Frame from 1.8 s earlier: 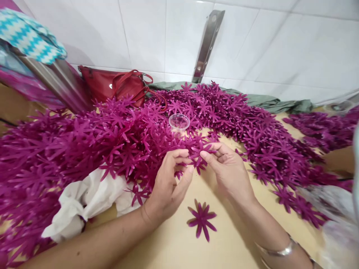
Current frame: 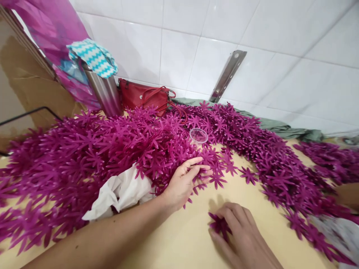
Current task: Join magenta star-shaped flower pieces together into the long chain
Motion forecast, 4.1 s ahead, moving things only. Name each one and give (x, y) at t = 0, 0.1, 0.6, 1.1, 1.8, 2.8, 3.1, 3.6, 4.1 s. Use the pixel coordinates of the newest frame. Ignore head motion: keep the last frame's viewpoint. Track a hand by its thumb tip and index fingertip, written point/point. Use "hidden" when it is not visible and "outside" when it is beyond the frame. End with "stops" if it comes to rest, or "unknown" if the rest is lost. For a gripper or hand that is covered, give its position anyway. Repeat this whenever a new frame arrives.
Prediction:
magenta star-shaped flower piece: (220, 224) (226, 222) (238, 165) (228, 174) hidden hidden hidden hidden hidden
chain of magenta flower pieces: (203, 163) (204, 163) (205, 163) (212, 159) (215, 161) (214, 161) (214, 161) (221, 162) (209, 166)
left hand: (205, 164)/(203, 159) (204, 164)/(201, 160) (201, 165)/(195, 164) (208, 164)/(203, 161) (205, 163)/(208, 170) (208, 168)/(209, 176) (208, 165)/(210, 174) (214, 153)/(217, 163) (208, 171)/(202, 157)
right hand: (218, 226)/(214, 222) (223, 220)/(221, 220) (241, 149)/(231, 161) (225, 160)/(224, 161) (236, 156)/(227, 162) (225, 160)/(219, 163) (226, 162)/(222, 169) (242, 161)/(234, 170) (213, 167)/(212, 165)

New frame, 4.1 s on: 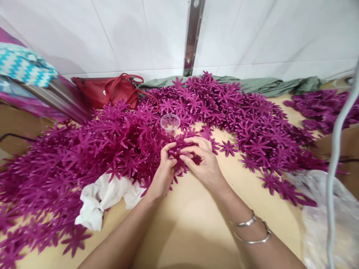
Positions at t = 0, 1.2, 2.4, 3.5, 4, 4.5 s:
left hand: (178, 158)/(175, 144) (180, 155)/(177, 153) (171, 153)/(168, 149) (178, 155)/(177, 149) (164, 151)/(164, 150) (163, 150)/(163, 150)
right hand: (183, 153)/(182, 151) (184, 153)/(183, 154) (202, 138)/(196, 141) (181, 154)/(188, 159) (191, 146)/(191, 152) (192, 145)/(197, 143)

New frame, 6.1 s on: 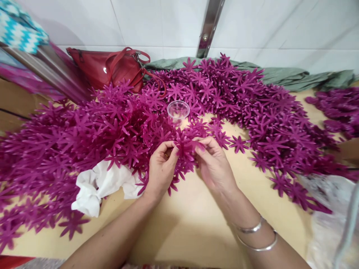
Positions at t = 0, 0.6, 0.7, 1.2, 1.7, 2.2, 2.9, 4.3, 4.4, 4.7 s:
left hand: (182, 144)/(179, 147) (174, 141)/(174, 142) (174, 142)/(174, 143) (178, 142)/(176, 143) (173, 140)/(171, 142) (187, 148)/(185, 146) (179, 143)/(183, 139) (175, 142)/(172, 133) (176, 142)/(169, 131) (172, 142)/(165, 131)
right hand: (195, 144)/(200, 145) (205, 137)/(207, 139) (204, 137)/(204, 140) (194, 144)/(192, 145) (201, 139)/(210, 138) (188, 147)/(197, 144) (191, 145)/(191, 139) (200, 139)/(206, 138) (202, 137)/(206, 141) (209, 135)/(202, 145)

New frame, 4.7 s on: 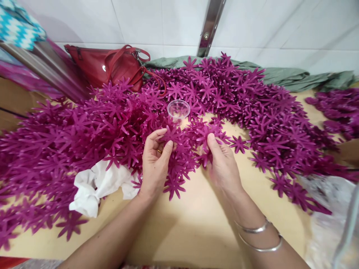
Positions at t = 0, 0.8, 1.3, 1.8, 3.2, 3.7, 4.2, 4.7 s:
left hand: (172, 141)/(165, 130) (183, 146)/(176, 142) (186, 146)/(182, 142) (184, 146)/(177, 142) (186, 147)/(186, 141) (171, 139)/(172, 139) (182, 145)/(183, 142) (177, 143)/(180, 143)
right hand: (209, 134)/(202, 145) (187, 150)/(188, 143) (203, 139)/(205, 143) (197, 144)/(194, 138) (190, 145)/(197, 148) (208, 135)/(202, 141) (191, 145)/(192, 149) (200, 139)/(200, 148)

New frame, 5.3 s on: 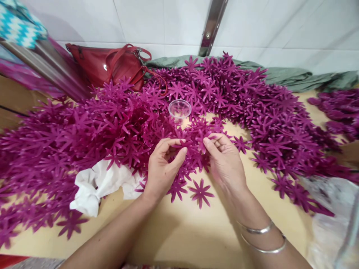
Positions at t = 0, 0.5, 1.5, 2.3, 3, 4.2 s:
left hand: (186, 148)/(184, 143) (182, 146)/(184, 136) (184, 147)/(179, 137) (185, 146)/(178, 139) (189, 148)/(184, 143) (173, 140)/(171, 134)
right hand: (203, 138)/(208, 139) (202, 138)/(205, 138) (209, 139)/(199, 139) (202, 140)/(202, 132) (190, 148)/(191, 151) (204, 137)/(206, 138)

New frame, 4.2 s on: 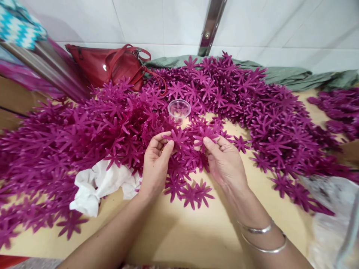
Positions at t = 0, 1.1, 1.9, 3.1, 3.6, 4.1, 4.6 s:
left hand: (173, 140)/(170, 134) (185, 146)/(178, 138) (178, 142)/(173, 136) (180, 142)/(172, 149) (185, 147)/(176, 148) (196, 160)/(184, 160) (178, 148)/(175, 141)
right hand: (203, 137)/(205, 138) (188, 148)/(190, 146) (212, 131)/(204, 134) (202, 137)/(203, 140) (194, 145)/(192, 134) (193, 152)/(195, 155) (207, 138)/(208, 131)

